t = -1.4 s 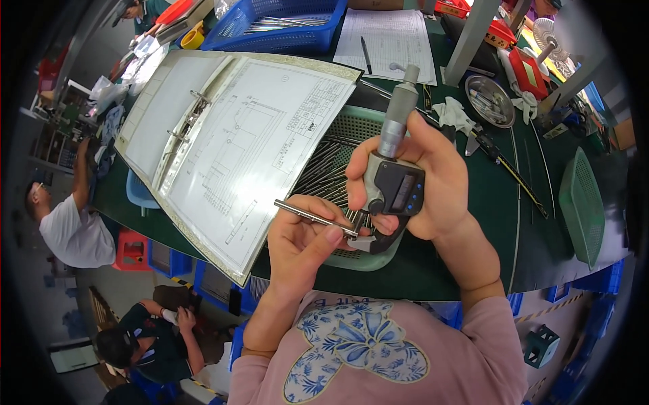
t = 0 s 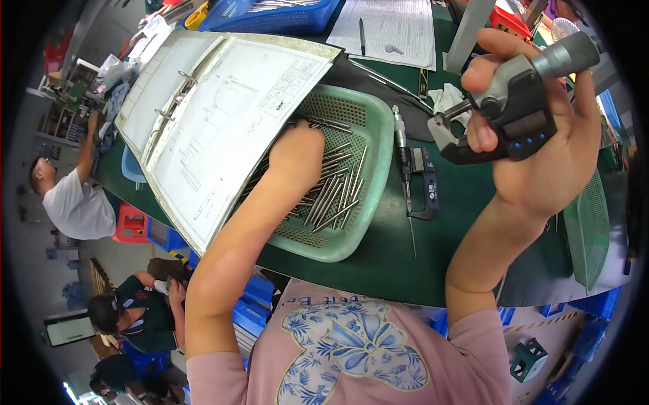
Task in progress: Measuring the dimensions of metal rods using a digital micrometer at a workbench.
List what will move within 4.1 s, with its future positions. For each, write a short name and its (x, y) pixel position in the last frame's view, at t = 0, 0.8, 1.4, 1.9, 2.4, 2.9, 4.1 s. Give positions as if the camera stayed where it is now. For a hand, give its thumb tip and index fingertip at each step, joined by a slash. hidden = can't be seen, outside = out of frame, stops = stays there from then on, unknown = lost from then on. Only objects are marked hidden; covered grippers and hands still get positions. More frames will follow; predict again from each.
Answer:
digital micrometer with grey thimble: (517, 101) (362, 157) (364, 163) (369, 160) (363, 168) (354, 167) (352, 164)
shiny metal rod: hidden (271, 172) (276, 194) (296, 222) (297, 226) (297, 222) (292, 215)
left hand: (306, 155)/(309, 148) (251, 171)/(261, 152) (287, 197)/(287, 180) (312, 233)/(304, 215) (313, 237)/(307, 222) (316, 237)/(308, 215) (315, 230)/(308, 209)
right hand: (577, 62)/(478, 40) (319, 194)/(324, 171) (369, 136)/(339, 149) (401, 84)/(333, 148) (401, 80)/(325, 160) (380, 84)/(320, 163) (379, 86)/(315, 154)

